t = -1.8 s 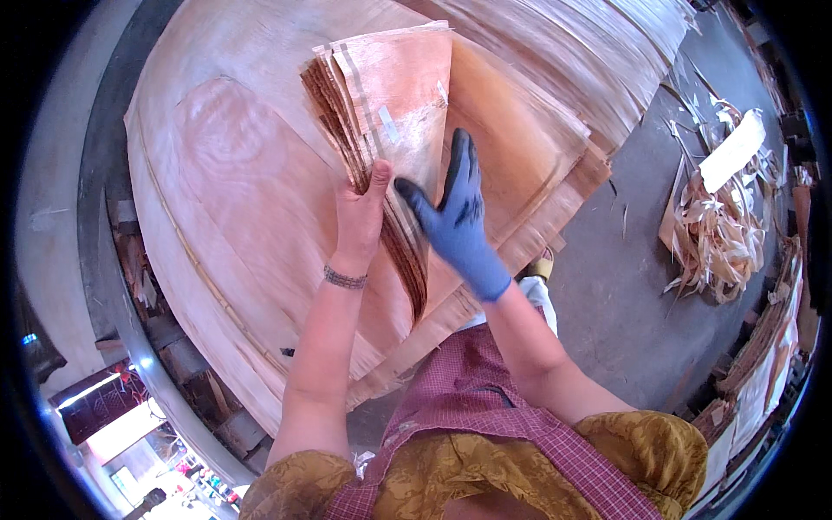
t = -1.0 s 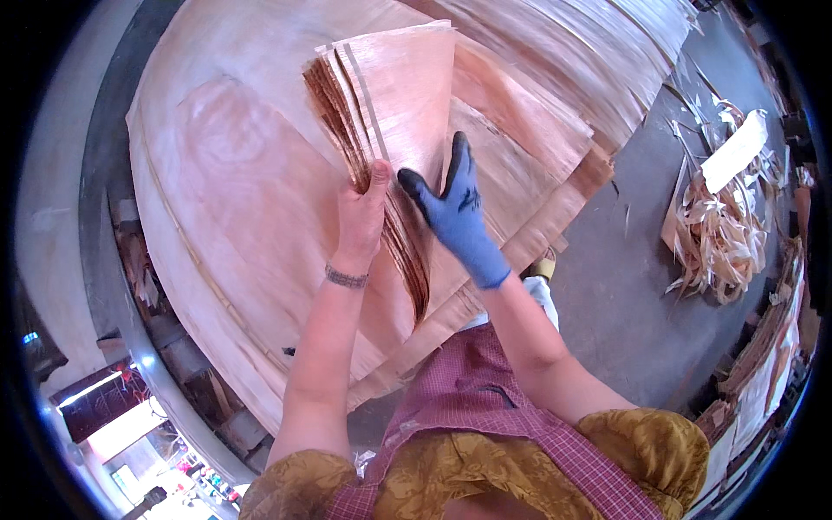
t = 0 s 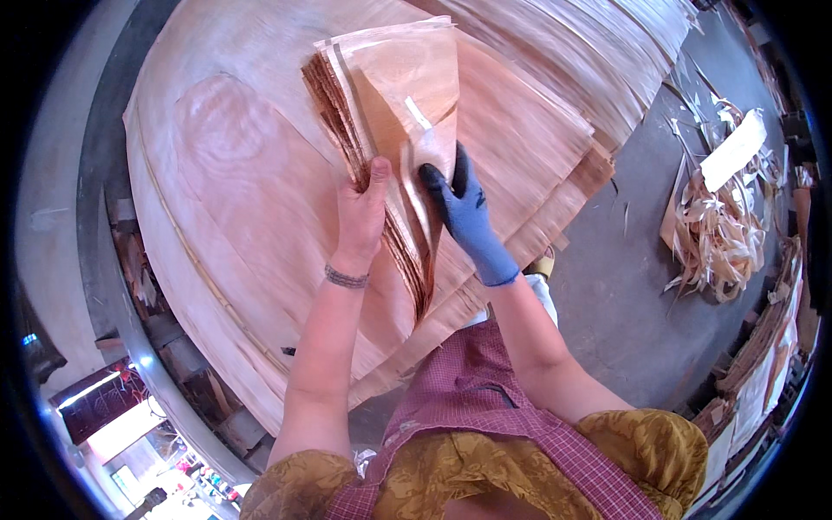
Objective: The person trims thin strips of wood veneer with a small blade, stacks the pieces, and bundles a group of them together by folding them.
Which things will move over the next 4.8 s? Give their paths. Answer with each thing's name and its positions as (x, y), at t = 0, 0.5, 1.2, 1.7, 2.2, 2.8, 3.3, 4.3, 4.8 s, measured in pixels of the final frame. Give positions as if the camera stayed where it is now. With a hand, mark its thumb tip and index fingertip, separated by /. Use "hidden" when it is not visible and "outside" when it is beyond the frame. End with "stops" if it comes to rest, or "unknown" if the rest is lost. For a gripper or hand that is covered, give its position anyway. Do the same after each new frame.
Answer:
left hand: (382, 160)/(390, 161) (380, 161)/(389, 164) (379, 157)/(384, 174) (376, 160)/(385, 161) (384, 154)/(392, 168) (376, 161)/(383, 165) (392, 157)/(399, 157) (397, 164)/(409, 161) (352, 159)/(365, 166)
right hand: (429, 170)/(453, 146) (410, 168)/(438, 141) (473, 210)/(506, 175) (414, 168)/(433, 139) (475, 176)/(477, 156) (401, 172)/(451, 130) (437, 169)/(461, 134) (412, 179)/(453, 125) (465, 170)/(461, 154)

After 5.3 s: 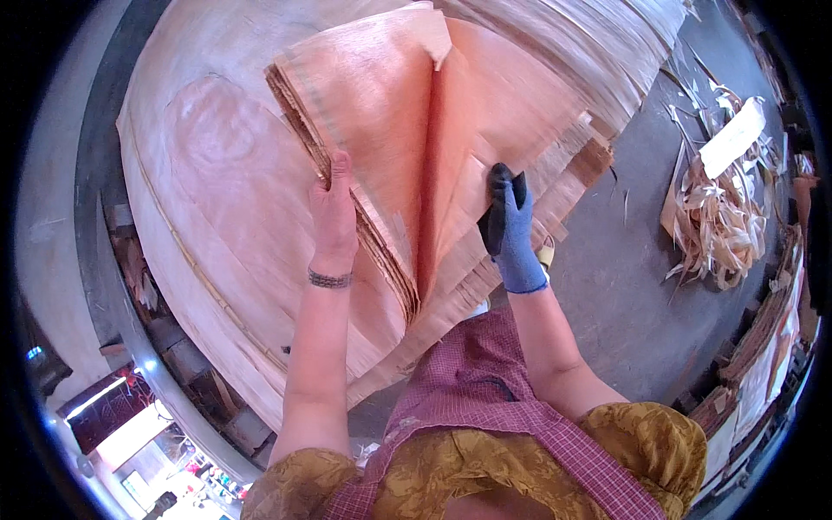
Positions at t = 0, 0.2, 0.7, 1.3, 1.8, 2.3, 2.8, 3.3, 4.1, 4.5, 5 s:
bunch of large wood veneer sheets: (377, 133) (382, 132) (385, 119) (380, 126) (384, 121) (385, 117) (384, 121) stops
left hand: (340, 152)/(354, 154) (338, 152)/(354, 154) (375, 149)/(384, 159) (370, 150)/(379, 151) (368, 144)/(377, 130) (362, 144)/(376, 137) (366, 140)/(377, 144) (364, 142)/(378, 135) (369, 138)/(378, 133) (372, 136)/(380, 139) (369, 135)/(378, 131)
right hand: (502, 170)/(496, 159) (529, 180)/(539, 163) (400, 170)/(450, 118) (433, 198)/(469, 153) (425, 151)/(448, 118) (401, 147)/(441, 114) (389, 200)/(418, 143) (434, 145)/(474, 116) (428, 132)/(444, 108) (433, 193)/(453, 153) (431, 139)/(449, 116)

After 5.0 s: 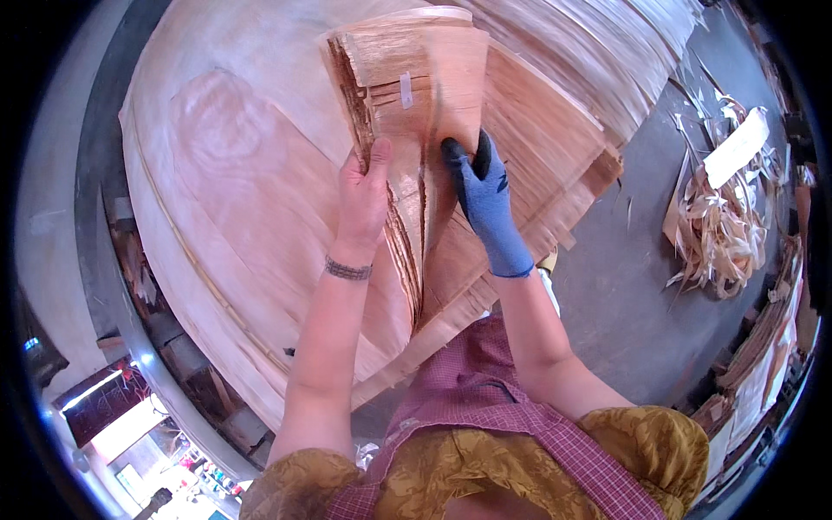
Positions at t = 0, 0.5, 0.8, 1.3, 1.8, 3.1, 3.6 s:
right hand: (445, 145)/(463, 121) (449, 177)/(497, 133) (417, 147)/(456, 114) (472, 154)/(491, 129) (481, 173)/(505, 152) (515, 179)/(545, 154) (418, 148)/(457, 115)

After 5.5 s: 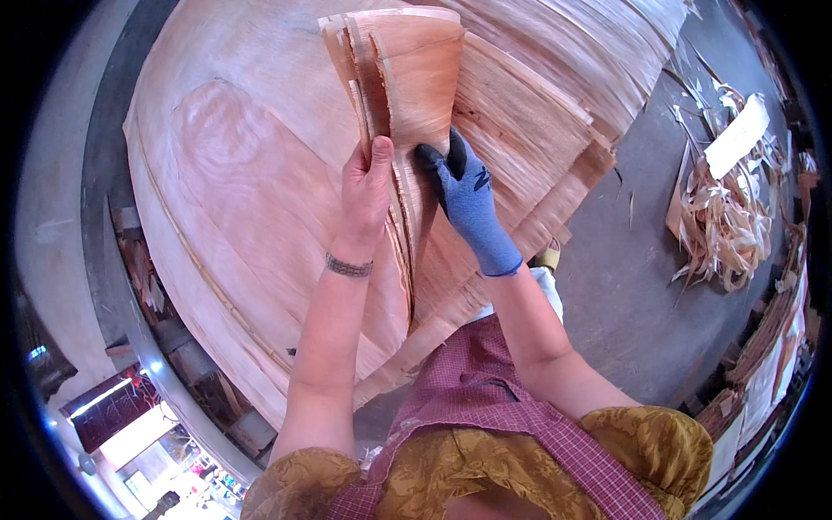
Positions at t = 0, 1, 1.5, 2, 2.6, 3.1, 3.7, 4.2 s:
bunch of large wood veneer sheets: (397, 123) (397, 126) (396, 130) (384, 129) (392, 135) (408, 140) (372, 234) (358, 279)
left hand: (382, 139)/(394, 129) (392, 145)/(399, 139) (385, 144)/(397, 132) (390, 156)/(387, 139) (394, 154)/(393, 155) (468, 162)/(450, 144) (454, 336)/(467, 324) (346, 369)/(367, 338)
right hand: (425, 150)/(437, 123) (406, 170)/(453, 120) (402, 184)/(438, 122) (408, 175)/(422, 133) (516, 181)/(515, 166) (506, 179)/(498, 169) (504, 170)/(507, 169) (513, 146)/(503, 131)

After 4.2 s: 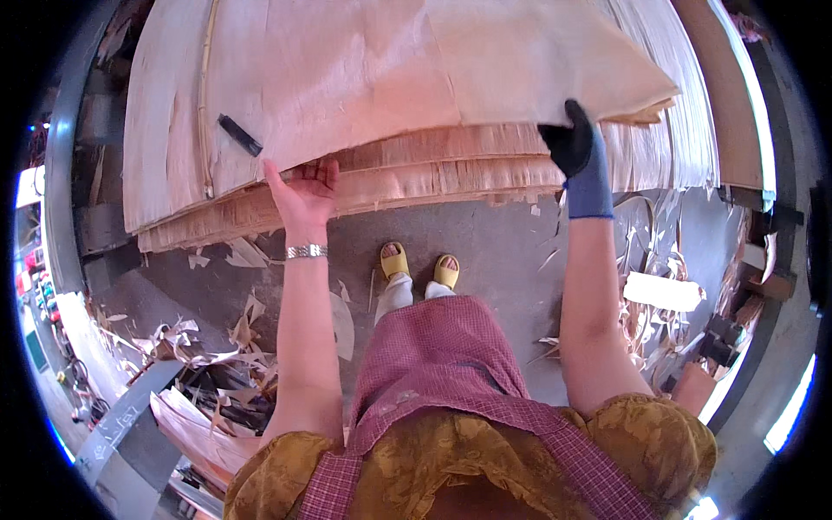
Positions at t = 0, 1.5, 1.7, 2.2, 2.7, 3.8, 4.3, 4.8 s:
bunch of large wood veneer sheets: (377, 78) (344, 102) (341, 98) (338, 104) (381, 105) (470, 28) outside outside
left hand: (271, 156)/(311, 147) (316, 171)/(323, 178) (301, 174)/(316, 181) (296, 180)/(305, 180) (291, 184)/(295, 175) (486, 166)/(483, 145) (459, 156)/(436, 142) (486, 158)/(468, 139)
right hand: (568, 101)/(562, 94) (537, 155)/(529, 155) (537, 154)/(530, 155) (533, 161)/(533, 153) (530, 161)/(525, 153) (535, 182)/(542, 177) (528, 190)/(526, 194) (523, 198)/(528, 199)

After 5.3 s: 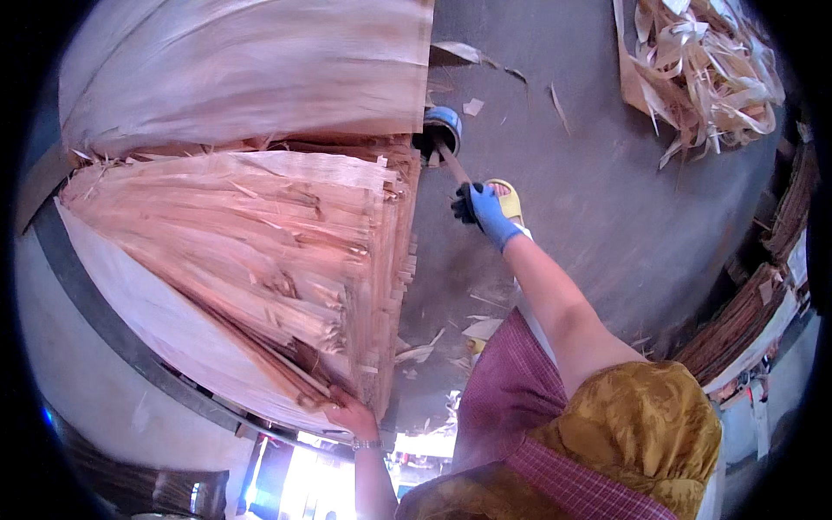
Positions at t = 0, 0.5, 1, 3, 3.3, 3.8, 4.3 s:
bunch of large wood veneer sheets: (182, 318) (212, 349) (209, 383) (194, 380) stops
narrow wood veneer strip: (454, 165) (458, 246) (310, 368) (330, 210) (330, 210) hidden hidden
left hand: (332, 389)/(309, 389) (325, 382)/(315, 373) (280, 450)/(284, 434) (358, 399)/(319, 392) (353, 399)/(319, 393) (347, 414)/(312, 410) (352, 394)/(315, 389)
right hand: (465, 184)/(459, 194) (494, 320)/(478, 314) (361, 395)/(364, 383) (327, 332)/(307, 303) (319, 336)/(296, 318) (334, 351)/(300, 327) (337, 349)/(301, 323)

